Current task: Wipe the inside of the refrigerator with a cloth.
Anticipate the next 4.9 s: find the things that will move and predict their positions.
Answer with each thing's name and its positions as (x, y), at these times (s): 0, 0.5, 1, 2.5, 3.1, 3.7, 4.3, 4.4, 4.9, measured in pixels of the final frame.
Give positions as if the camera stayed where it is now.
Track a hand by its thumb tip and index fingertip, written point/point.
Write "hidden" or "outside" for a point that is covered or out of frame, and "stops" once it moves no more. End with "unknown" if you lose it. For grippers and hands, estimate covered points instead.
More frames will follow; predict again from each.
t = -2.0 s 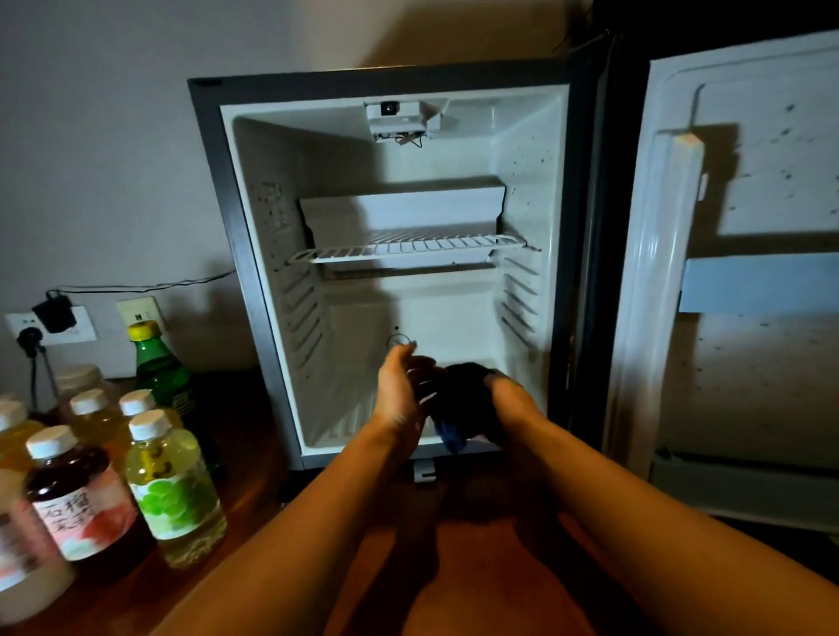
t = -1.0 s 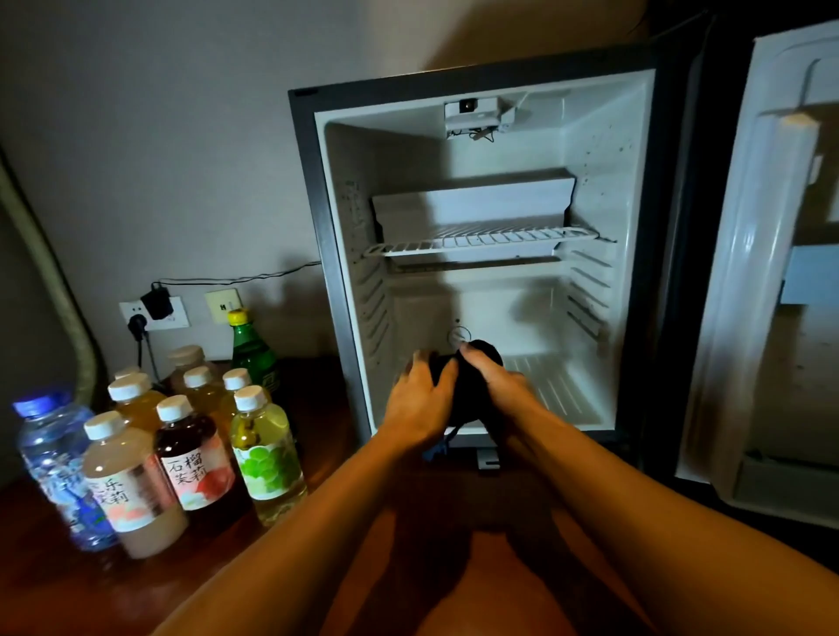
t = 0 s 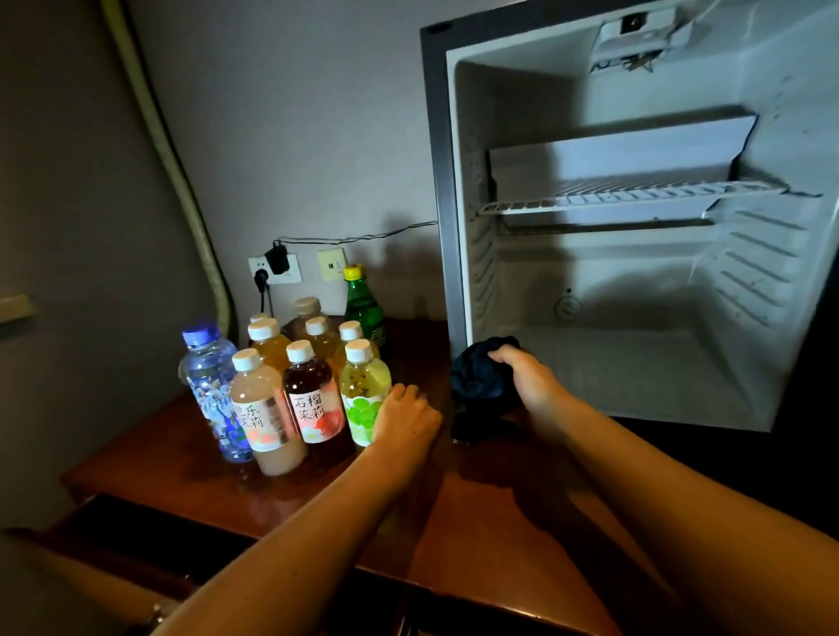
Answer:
dark blue cloth: (482, 380) (488, 385) (530, 348) (503, 363) (522, 310) (505, 304) (506, 328) (516, 352) (530, 324)
white-capped bottle with green fruit label: (366, 400) (342, 406) (348, 391) stops
left hand: (421, 418)/(422, 409) (425, 418)/(425, 397) (487, 352)/(452, 323) (472, 347)/(467, 337) (484, 326)/(462, 292) (489, 323)/(460, 288) (464, 350)/(452, 309) (456, 341)/(458, 311) (485, 323)/(466, 293)
right hand: (485, 352)/(480, 363) (491, 357)/(484, 372) (533, 340)/(540, 332) (504, 359)/(490, 348) (527, 291)/(513, 305) (502, 306)/(514, 286) (501, 332)/(497, 336) (521, 342)/(507, 342) (526, 293)/(504, 316)

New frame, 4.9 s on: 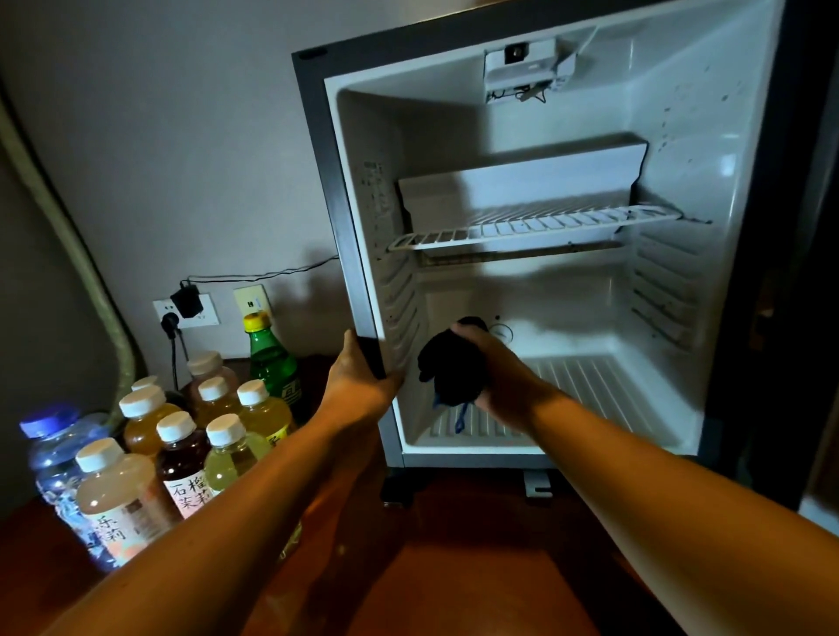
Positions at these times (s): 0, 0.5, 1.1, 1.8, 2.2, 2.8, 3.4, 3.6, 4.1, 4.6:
dark blue cloth: (454, 366) (438, 370) (460, 366) (472, 396) (480, 411) (484, 419) (486, 426) (485, 427) (484, 433) (469, 405)
left hand: (406, 369)/(383, 337) (407, 366)/(379, 335) (451, 397)/(424, 348) (431, 341)/(441, 346) (461, 348)/(452, 352) (436, 350)/(431, 352) (450, 358)/(455, 360) (450, 356)/(443, 352) (441, 348)/(436, 354) (396, 357)/(359, 328)
right hand: (446, 333)/(426, 359) (430, 357)/(422, 365) (462, 328)/(433, 340) (483, 345)/(466, 338) (462, 361)/(464, 360) (459, 362)/(453, 372) (464, 364)/(458, 365) (465, 362)/(451, 364) (452, 357)/(440, 367) (423, 334)/(427, 343)

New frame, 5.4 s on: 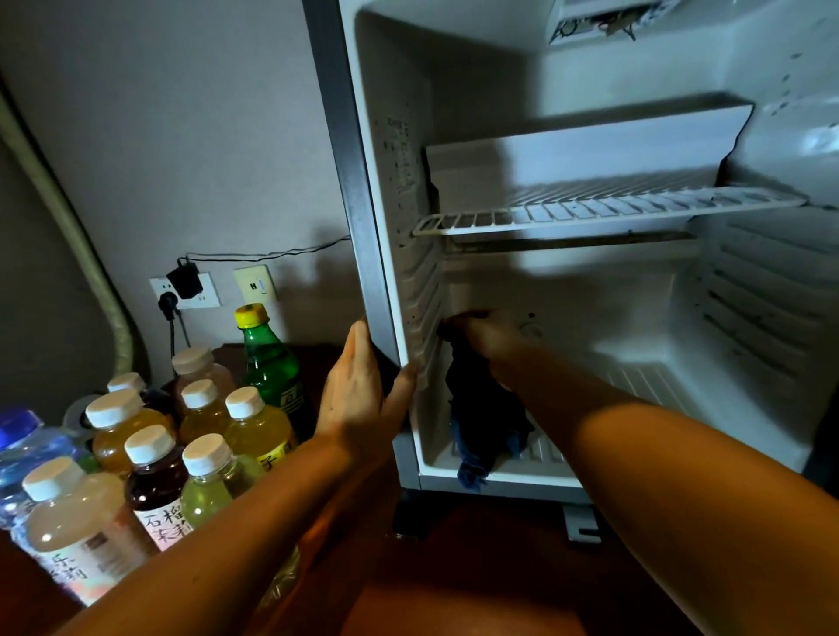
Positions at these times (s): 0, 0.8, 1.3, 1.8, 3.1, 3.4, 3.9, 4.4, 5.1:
dark blue cloth: (482, 404) (471, 405) (467, 432) (498, 506) (507, 425) (500, 383) (478, 334) (450, 320) (443, 382)
left hand: (417, 355)/(389, 317) (395, 337)/(389, 307) (397, 341)/(401, 359) (390, 418)/(391, 433) (465, 413)/(467, 421) (491, 420)/(482, 369) (402, 312)/(357, 268) (395, 312)/(360, 268) (408, 300)/(386, 302)
right hand: (443, 327)/(446, 334) (444, 325)/(442, 324) (424, 353)/(419, 347) (459, 432)/(435, 427) (503, 410)/(487, 439) (495, 352)/(465, 378) (500, 330)/(488, 340) (444, 298)/(441, 288) (425, 357)/(422, 361)

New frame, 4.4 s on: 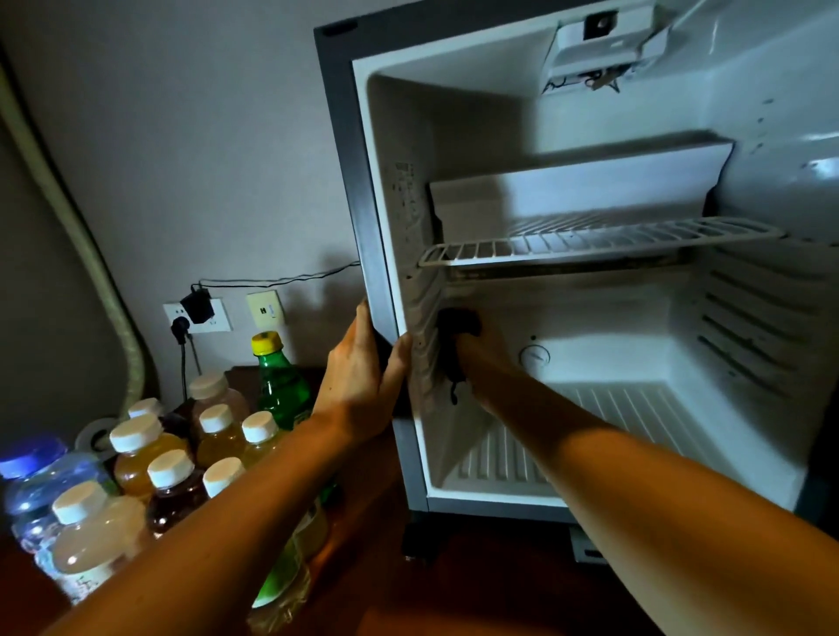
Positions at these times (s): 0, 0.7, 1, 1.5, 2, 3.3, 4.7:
dark blue cloth: (455, 344) (450, 406) (469, 368) (460, 356) (469, 343) (478, 387) (447, 312)
left hand: (403, 338)/(369, 297) (416, 329)/(394, 329) (409, 312)/(375, 296) (405, 312)/(374, 303) (406, 313)/(376, 300) (383, 330)/(390, 350) (403, 291)/(366, 269)
right hand: (449, 323)/(446, 313) (432, 382)/(430, 386) (459, 326)/(460, 352) (447, 321)/(449, 321) (444, 307)/(453, 302) (459, 366)/(467, 368) (447, 273)/(436, 270)

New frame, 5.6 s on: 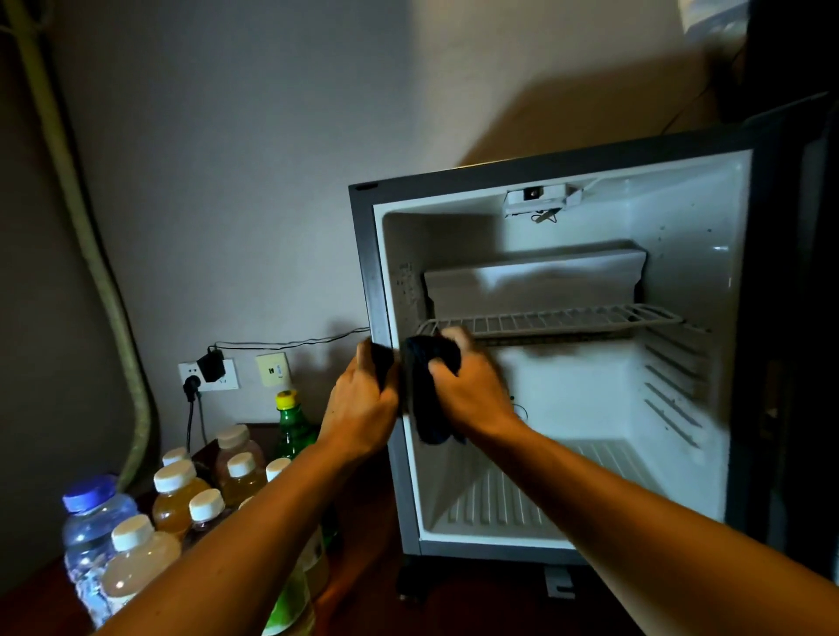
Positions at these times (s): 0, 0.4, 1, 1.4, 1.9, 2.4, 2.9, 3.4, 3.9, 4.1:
dark blue cloth: (429, 384) (419, 362) (451, 302) (424, 300) (419, 309) (435, 322) (469, 330) (446, 307) (425, 305) (424, 303)
left hand: (402, 362)/(392, 356) (398, 351)/(372, 312) (409, 327)/(377, 298) (402, 321)/(372, 293) (398, 320)/(386, 314) (404, 322)/(375, 302) (450, 300)/(462, 319) (464, 336)/(442, 282) (402, 308)/(390, 303) (403, 309)/(390, 307)
right hand: (431, 356)/(428, 344) (416, 350)/(414, 331) (466, 276)/(466, 264) (425, 308)/(426, 284) (421, 321)/(424, 273) (429, 312)/(423, 295) (476, 298)/(464, 309) (436, 311)/(447, 284) (410, 291)/(434, 288) (413, 294)/(421, 289)

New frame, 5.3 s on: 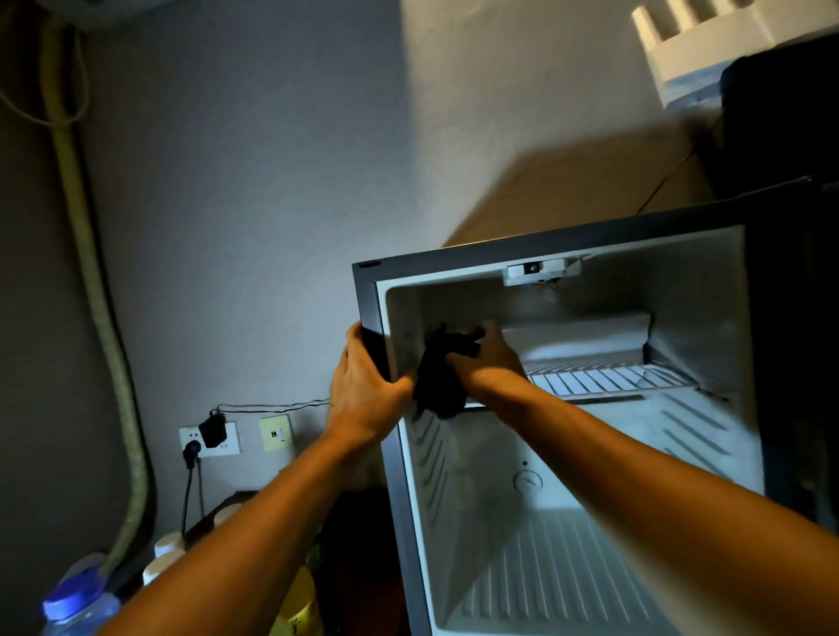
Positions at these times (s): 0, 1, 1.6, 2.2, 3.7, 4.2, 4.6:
dark blue cloth: (443, 371) (414, 362) (487, 464) (510, 433) (500, 540) (520, 603) outside
left hand: (420, 376)/(380, 335) (392, 385)/(391, 359) (353, 436)/(370, 400) (510, 445)/(481, 399) (480, 539)/(483, 528) (483, 595)/(483, 593) outside
right hand: (445, 353)/(463, 338) (413, 362)/(400, 324) (491, 431)/(458, 427) (505, 417)/(487, 406) (485, 552)/(488, 556) (520, 600)/(517, 616) (560, 630)/(551, 616)

